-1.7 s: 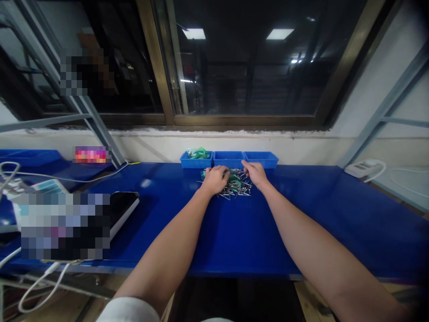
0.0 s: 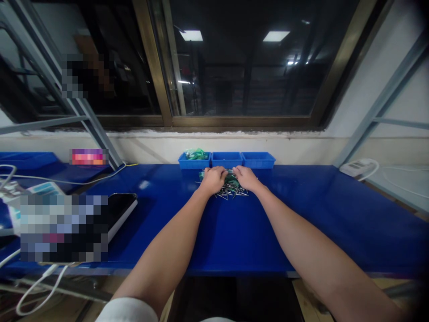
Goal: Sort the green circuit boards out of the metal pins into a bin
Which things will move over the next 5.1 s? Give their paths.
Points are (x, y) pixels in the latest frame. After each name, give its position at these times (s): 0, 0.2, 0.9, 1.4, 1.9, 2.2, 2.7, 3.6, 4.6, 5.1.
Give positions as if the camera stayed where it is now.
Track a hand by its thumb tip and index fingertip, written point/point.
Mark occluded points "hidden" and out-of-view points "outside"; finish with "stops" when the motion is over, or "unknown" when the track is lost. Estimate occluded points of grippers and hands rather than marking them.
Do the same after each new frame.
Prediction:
left hand: (226, 172)/(225, 176) (225, 171)/(225, 177) (223, 170)/(225, 172) (223, 172)/(225, 171) (224, 173)/(225, 171) (231, 177)/(232, 174) (229, 173)/(229, 175) (217, 171)/(221, 167) (222, 177)/(225, 175) (222, 177)/(225, 175)
right hand: (233, 169)/(234, 176) (232, 167)/(234, 176) (257, 151)/(248, 159) (257, 174)/(262, 176) (244, 174)/(242, 175) (234, 172)/(235, 173) (233, 168)/(233, 173) (250, 154)/(239, 156) (244, 172)/(240, 169) (242, 174)/(241, 174)

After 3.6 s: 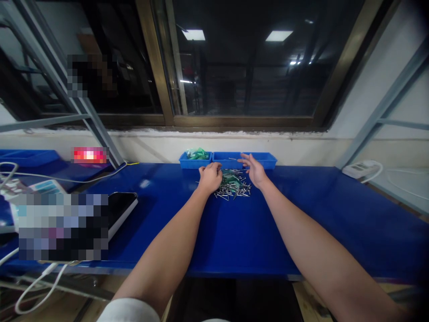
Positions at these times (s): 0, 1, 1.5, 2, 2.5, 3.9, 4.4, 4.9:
left hand: (218, 171)/(222, 167) (223, 176)/(226, 175) (223, 177)/(226, 175) (223, 177)/(226, 175) (230, 173)/(229, 170) (226, 171)/(226, 169) stops
right hand: (251, 154)/(241, 156) (245, 172)/(241, 169) (243, 174)/(242, 174) (243, 175)/(243, 176) (239, 167)/(240, 174) (252, 161)/(250, 162) (244, 175)/(242, 174) (247, 169)/(245, 171)

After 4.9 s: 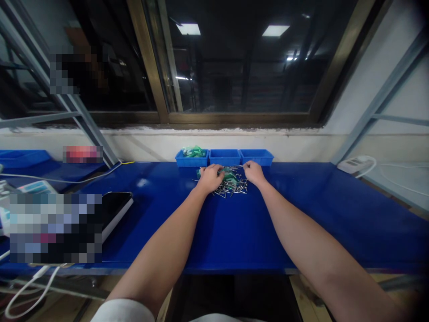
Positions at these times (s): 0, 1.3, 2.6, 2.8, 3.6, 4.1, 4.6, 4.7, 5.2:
right hand: (245, 166)/(242, 168) (251, 158)/(252, 151) (238, 174)/(240, 176) (236, 168)/(237, 172) (231, 166)/(232, 168) (243, 155)/(242, 166) (246, 162)/(245, 156) (243, 168)/(240, 166) (235, 173)/(238, 175)

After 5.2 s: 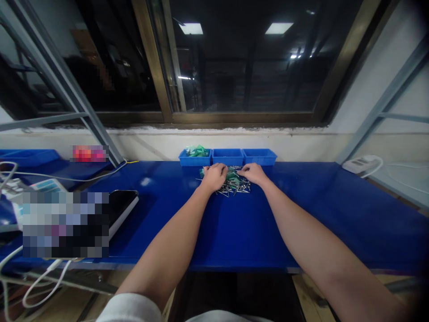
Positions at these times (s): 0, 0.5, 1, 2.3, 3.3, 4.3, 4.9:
right hand: (238, 172)/(241, 174) (244, 168)/(244, 171) (235, 168)/(237, 175) (244, 169)/(241, 168) (243, 161)/(243, 169) (240, 159)/(238, 166) (242, 167)/(241, 167)

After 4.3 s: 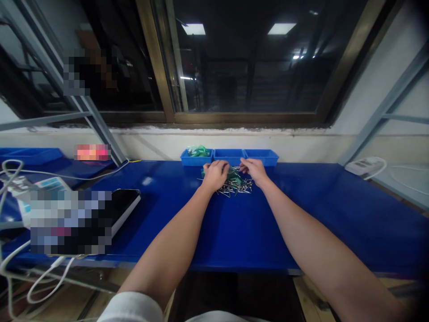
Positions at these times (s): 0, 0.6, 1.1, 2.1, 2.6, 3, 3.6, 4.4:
green circuit board in clear wrap: (233, 176) (233, 176) (232, 176) (235, 168) (232, 170) (229, 166) (215, 159) (200, 152)
left hand: (228, 166)/(230, 166) (224, 169)/(225, 167) (225, 170)/(220, 169) (232, 174)/(224, 163) (225, 169)/(224, 167) (224, 167)/(223, 162) unknown
right hand: (241, 159)/(240, 166) (244, 167)/(243, 168) (237, 177)/(239, 175) (240, 165)/(241, 165) (234, 169)/(235, 167) (236, 163)/(236, 163) (235, 167)/(234, 168) (237, 172)/(236, 174)

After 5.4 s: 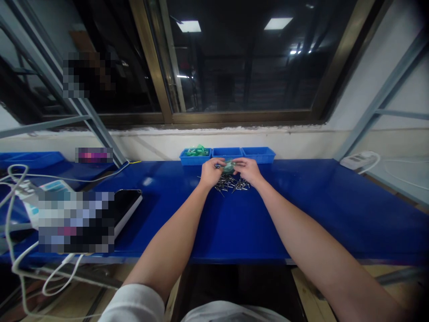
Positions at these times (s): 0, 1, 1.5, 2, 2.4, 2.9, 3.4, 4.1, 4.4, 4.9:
green circuit board in clear wrap: (229, 166) (228, 166) (200, 154) (198, 152) hidden hidden hidden hidden hidden hidden
left hand: (221, 168)/(226, 166) (223, 165)/(224, 163) (197, 153)/(195, 152) (210, 164)/(207, 159) (220, 174)/(216, 167) (219, 171)/(218, 165) (218, 166)/(220, 163) (227, 163)/(226, 158) (225, 166)/(228, 162) (221, 167)/(227, 165)
right hand: (233, 167)/(232, 162) (234, 161)/(235, 168) (232, 164)/(235, 173) (231, 168)/(232, 172) (233, 170)/(232, 172) (232, 172)/(232, 174) (231, 173)/(231, 175) (230, 164)/(236, 173) (230, 167)/(230, 163) (232, 168)/(232, 162)

